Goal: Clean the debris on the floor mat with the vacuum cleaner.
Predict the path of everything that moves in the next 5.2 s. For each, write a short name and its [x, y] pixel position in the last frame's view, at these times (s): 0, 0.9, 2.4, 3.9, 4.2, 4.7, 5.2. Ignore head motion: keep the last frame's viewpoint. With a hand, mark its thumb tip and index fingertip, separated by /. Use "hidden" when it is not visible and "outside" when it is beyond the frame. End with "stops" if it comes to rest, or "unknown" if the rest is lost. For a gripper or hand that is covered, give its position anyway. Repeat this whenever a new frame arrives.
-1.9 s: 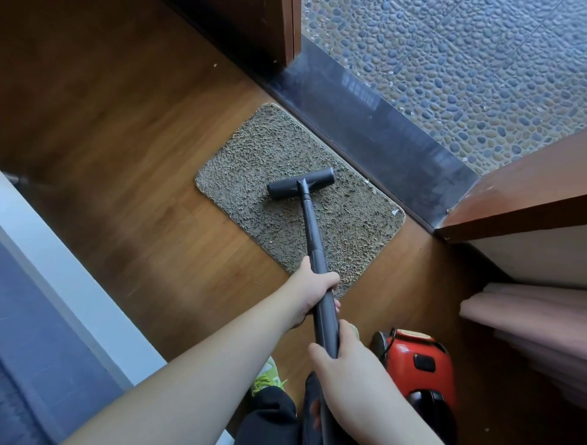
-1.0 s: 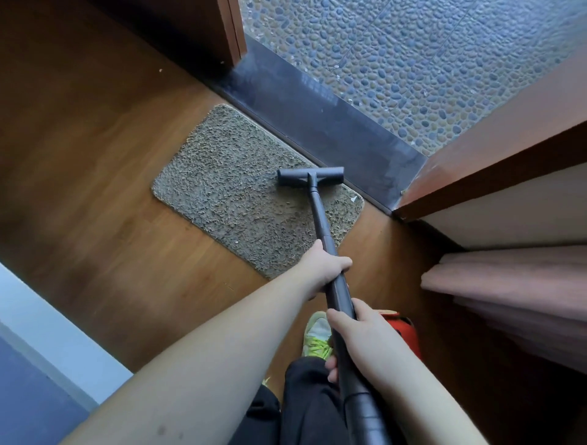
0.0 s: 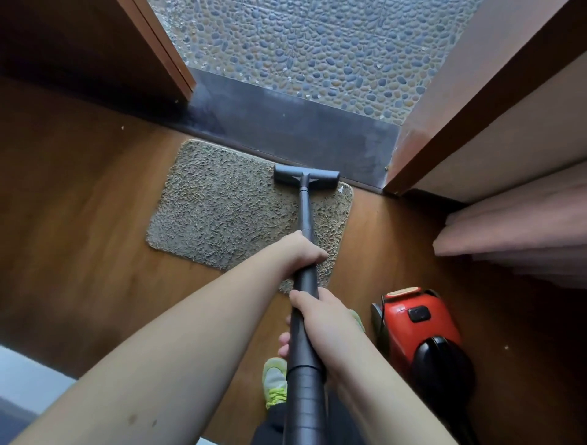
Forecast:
black vacuum wand with floor nozzle: [305, 273] [301, 261] [296, 286] [294, 288] [288, 300] [284, 318] [304, 282]
left hand: [325, 257]/[309, 246] [322, 277]/[304, 260] [327, 276]/[316, 255] [318, 273]/[304, 254] [313, 287]/[300, 264] [311, 302]/[301, 279] [327, 269]/[321, 261]
right hand: [288, 295]/[290, 294] [282, 312]/[283, 315] [273, 295]/[272, 294] [269, 301]/[271, 304] [258, 322]/[259, 326] [251, 342]/[250, 344] [280, 282]/[280, 288]

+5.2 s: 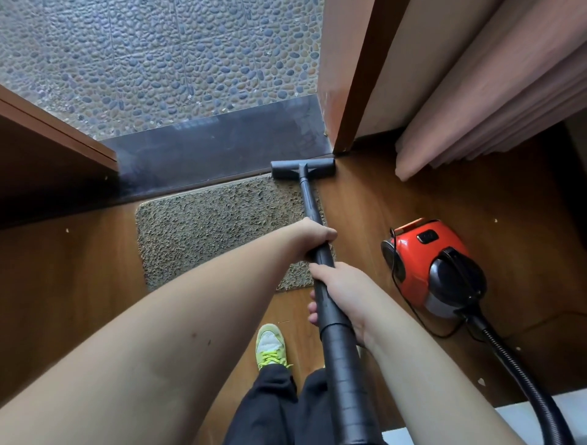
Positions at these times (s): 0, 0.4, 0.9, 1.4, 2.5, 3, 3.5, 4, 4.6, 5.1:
black vacuum wand with floor nozzle: [322, 257] [329, 271] [314, 280] [312, 263] [350, 283] [351, 284] [342, 276] [361, 297] [359, 317] [349, 299]
left hand: [332, 238]/[324, 234] [339, 253]/[320, 245] [325, 258]/[305, 252] [319, 241]/[298, 234] [358, 262]/[343, 253] [357, 264]/[346, 254] [355, 254]/[335, 242] [365, 269]/[343, 257] [364, 293]/[329, 267] [360, 270]/[332, 261]
right hand: [306, 265]/[308, 270] [323, 288]/[320, 294] [306, 300]/[306, 304] [312, 272]/[310, 281] [344, 301]/[341, 306] [349, 301]/[349, 302] [339, 292]/[338, 282] [362, 320]/[356, 313] [365, 339]/[361, 325] [349, 324]/[348, 313]

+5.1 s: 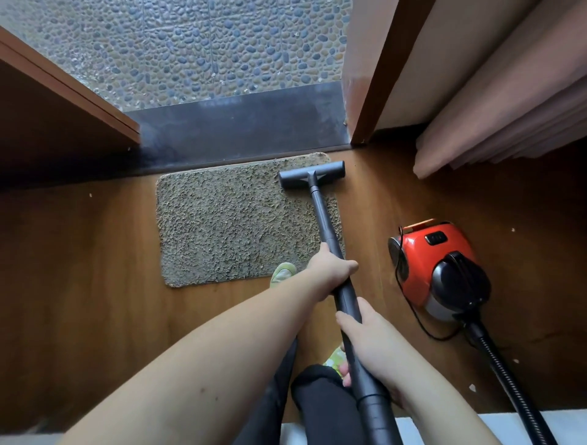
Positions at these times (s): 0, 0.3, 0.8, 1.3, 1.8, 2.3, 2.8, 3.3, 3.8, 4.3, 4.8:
black vacuum wand with floor nozzle: [343, 289] [328, 322] [298, 385] [304, 422] [308, 422] [313, 408] [269, 389] [162, 307] [106, 259] [74, 248] [36, 260]
left hand: [358, 263]/[333, 251] [336, 292]/[313, 281] [309, 349]/[293, 333] [311, 380]/[283, 360] [313, 379]/[278, 356] [317, 365]/[285, 350] [281, 349]/[254, 334] [172, 285]/[171, 286] [122, 246]/[122, 251] [93, 237]/[94, 243] [56, 244]/[56, 248]
right hand: [337, 312]/[338, 302] [321, 352]/[322, 352] [289, 431]/[288, 398] outside outside outside outside/[255, 401] [138, 333]/[155, 328] [79, 273]/[88, 279] [33, 257]/[32, 262] outside

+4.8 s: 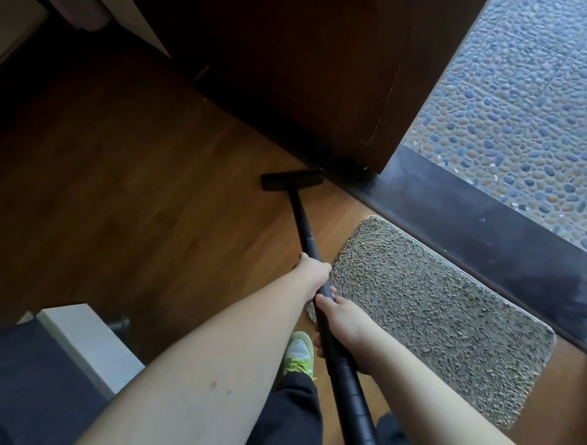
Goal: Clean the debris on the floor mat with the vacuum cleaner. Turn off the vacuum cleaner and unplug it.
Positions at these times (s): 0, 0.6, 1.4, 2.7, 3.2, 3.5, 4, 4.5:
black vacuum wand with floor nozzle: [324, 287] [372, 288] [364, 281] [497, 391] outside outside outside outside
left hand: [329, 269]/[314, 262] [382, 294]/[361, 275] [373, 266]/[356, 249] [507, 407]/[479, 382] outside outside outside outside
right hand: [316, 295]/[313, 299] [370, 327]/[364, 326] [371, 286]/[358, 295] [477, 436]/[467, 444] unknown

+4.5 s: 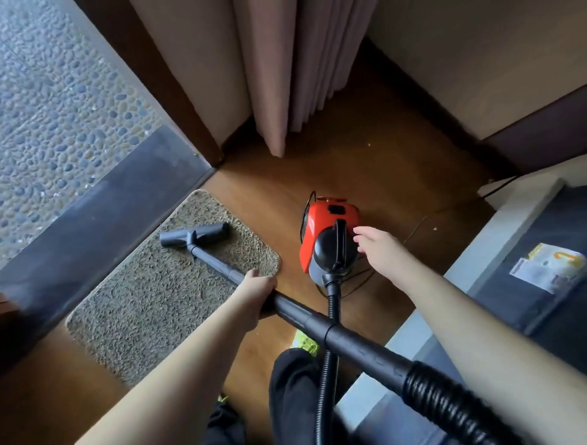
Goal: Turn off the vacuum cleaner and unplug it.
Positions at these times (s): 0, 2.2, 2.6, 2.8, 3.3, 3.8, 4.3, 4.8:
black vacuum wand with floor nozzle: [280, 304] [288, 234] [287, 224] [297, 221] [336, 258] [359, 322] [263, 179] [277, 50]
red canister vacuum cleaner: [329, 240] [329, 240] [329, 240] [329, 240] [329, 240] [334, 235] [329, 251] [332, 229]
left hand: [273, 287]/[269, 272] [320, 234]/[321, 229] [316, 230]/[324, 215] [333, 228]/[335, 215] [403, 277]/[410, 256] [374, 343]/[380, 322] [311, 238]/[335, 198] [384, 39]/[405, 3]

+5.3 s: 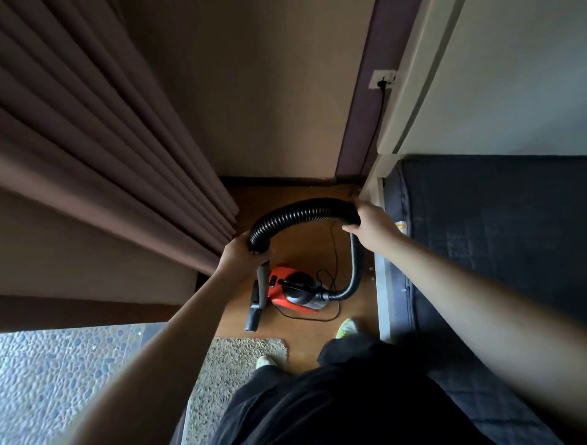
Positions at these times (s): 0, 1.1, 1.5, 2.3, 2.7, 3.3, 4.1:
black vacuum wand with floor nozzle: [262, 272] [262, 212] [280, 182] [311, 121] [314, 121] [309, 132] [316, 98]
red canister vacuum cleaner: [296, 290] [294, 254] [297, 245] [306, 229] stops
black power plug with cord: [382, 84] [382, 84] [382, 84] [382, 84] [375, 98] [364, 119] [385, 117]
left hand: [270, 251]/[262, 243] [272, 178]/[254, 174] [293, 161]/[281, 140] [330, 104]/[319, 94] [328, 108]/[317, 100] [319, 121]/[306, 112] [326, 74]/[317, 62]
right hand: [345, 226]/[347, 210] [300, 101]/[287, 93] [317, 107]/[307, 99] [374, 97]/[386, 94] unknown

